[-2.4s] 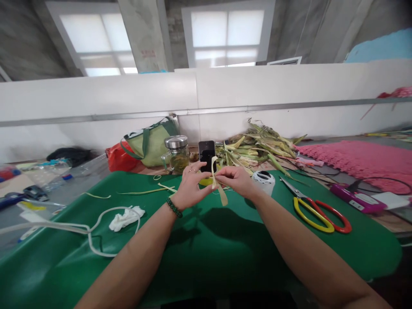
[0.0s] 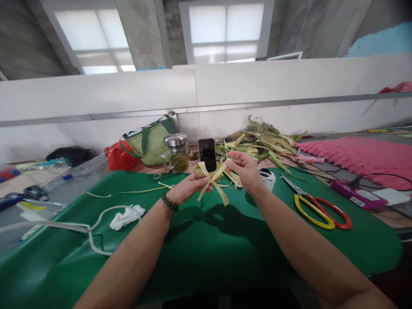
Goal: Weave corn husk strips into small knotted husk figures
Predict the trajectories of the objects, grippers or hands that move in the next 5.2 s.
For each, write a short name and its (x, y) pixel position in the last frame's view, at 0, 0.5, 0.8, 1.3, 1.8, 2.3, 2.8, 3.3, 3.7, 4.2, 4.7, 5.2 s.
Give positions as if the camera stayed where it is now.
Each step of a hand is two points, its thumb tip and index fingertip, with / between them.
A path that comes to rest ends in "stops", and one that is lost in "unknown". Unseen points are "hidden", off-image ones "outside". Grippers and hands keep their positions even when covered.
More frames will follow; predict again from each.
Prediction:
pale yellow knotted corn husk strips: (212, 180) (206, 178) (210, 180) (214, 173) (210, 176) (210, 177) (204, 175) (208, 177) (208, 180) (212, 178) stops
left hand: (213, 179)/(215, 181) (210, 173)/(213, 173) (214, 180)/(211, 160) (205, 178)/(208, 171) (216, 175)/(220, 177) (216, 179)/(211, 183) (207, 167)/(213, 170) (210, 171)/(214, 166) (210, 181)/(215, 180) (212, 184)/(215, 186) (216, 181)/(219, 183) (218, 187)/(216, 187)
right hand: (224, 162)/(228, 156) (217, 178)/(209, 184) (213, 177)/(213, 173) (220, 166)/(227, 173) (216, 172)/(214, 177) (217, 172)/(222, 184) (216, 172)/(218, 177) (209, 182)/(213, 191) (211, 182)/(209, 177) (213, 182)/(216, 185) (216, 176)/(217, 185) (218, 173)/(221, 181)

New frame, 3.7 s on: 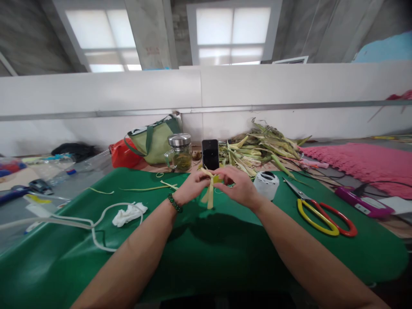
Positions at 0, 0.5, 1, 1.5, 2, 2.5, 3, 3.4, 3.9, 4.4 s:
left hand: (213, 182)/(219, 181) (216, 185)/(218, 187) (220, 182)/(222, 184) (221, 188)/(219, 188) (221, 185)/(222, 185) (222, 176)/(221, 180) (225, 183)/(221, 186) (224, 186)/(222, 185) (211, 171)/(211, 167) (214, 173)/(215, 169)
right hand: (215, 182)/(213, 178) (216, 182)/(219, 186) (219, 176)/(220, 185) (221, 174)/(224, 182) (221, 174)/(221, 179) (223, 169)/(226, 176) (222, 171)/(225, 178) (226, 168)/(231, 174) (219, 189)/(214, 192) (216, 182)/(212, 176)

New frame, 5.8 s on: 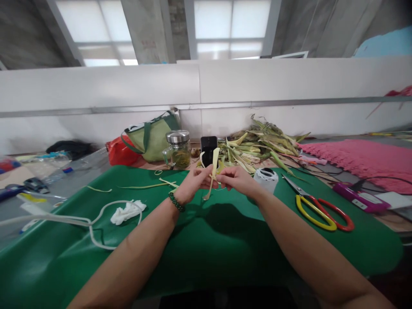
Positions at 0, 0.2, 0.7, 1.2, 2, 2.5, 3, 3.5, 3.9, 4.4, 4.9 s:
pale yellow knotted corn husk strips: (213, 175) (212, 176) (210, 178) (209, 179) (216, 166) (214, 171) (216, 172) (209, 170) (215, 180) (210, 171) (212, 170)
left hand: (219, 169)/(218, 180) (223, 179)/(218, 182) (218, 182)/(213, 190) (215, 176)/(209, 188) (212, 163)/(214, 163) (220, 171)/(220, 172) (222, 172)/(218, 173) (217, 171)/(214, 176) (220, 187)/(218, 191) (214, 169)/(213, 180) (215, 173)/(217, 175)
right hand: (214, 178)/(219, 185) (214, 178)/(218, 185) (219, 177)/(228, 187) (221, 179)/(227, 189) (216, 172)/(218, 176) (217, 171)/(219, 178) (218, 170)/(221, 177) (215, 174)/(218, 184) (212, 182)/(209, 178) (215, 176)/(210, 176) (217, 172)/(214, 176)

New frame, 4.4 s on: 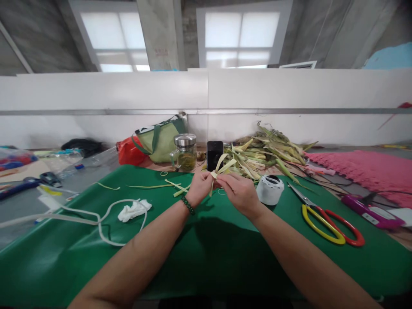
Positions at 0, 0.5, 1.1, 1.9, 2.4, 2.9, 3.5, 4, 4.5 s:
left hand: (219, 173)/(218, 184) (221, 177)/(222, 179) (223, 171)/(223, 177) (226, 173)/(226, 178) (226, 172)/(229, 179) (225, 171)/(226, 181) (225, 173)/(225, 182) (221, 170)/(224, 169) (221, 170)/(222, 170)
right hand: (220, 180)/(215, 180) (222, 176)/(219, 180) (223, 177)/(217, 181) (224, 175)/(224, 181) (223, 177)/(227, 173) (234, 167)/(240, 157) (227, 175)/(226, 180) (216, 186)/(210, 184) (228, 182)/(222, 181)

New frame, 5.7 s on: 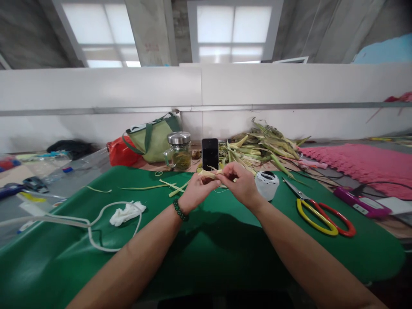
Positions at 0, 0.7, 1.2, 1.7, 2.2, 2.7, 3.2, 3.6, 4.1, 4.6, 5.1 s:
left hand: (226, 181)/(224, 187) (217, 171)/(211, 170) (221, 173)/(215, 173) (221, 175)/(217, 175) (222, 177)/(219, 179) (226, 180)/(218, 180) (227, 181)/(219, 181) (226, 180)/(217, 180) (225, 178)/(216, 179) (223, 177)/(215, 177) (224, 176)/(216, 176)
right hand: (219, 174)/(223, 175) (217, 178)/(214, 184) (221, 171)/(218, 174) (222, 173)/(218, 177) (219, 179)/(220, 180) (218, 181)/(223, 184) (220, 181)/(225, 184) (220, 181)/(224, 183) (220, 180)/(222, 181) stops

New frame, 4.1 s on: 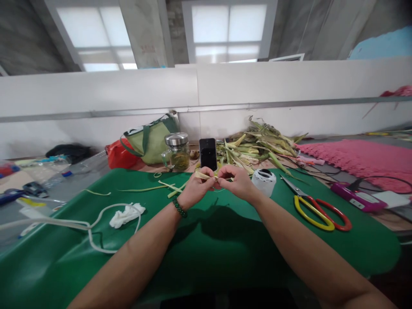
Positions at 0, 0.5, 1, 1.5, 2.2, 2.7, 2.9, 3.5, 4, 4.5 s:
left hand: (222, 178)/(213, 179) (220, 176)/(212, 177) (220, 175)/(213, 176) (219, 178)/(210, 179) (219, 182)/(211, 182) (217, 173)/(209, 176) (213, 174)/(210, 176) (221, 183)/(215, 179) (217, 180)/(213, 178) (216, 179)/(214, 181)

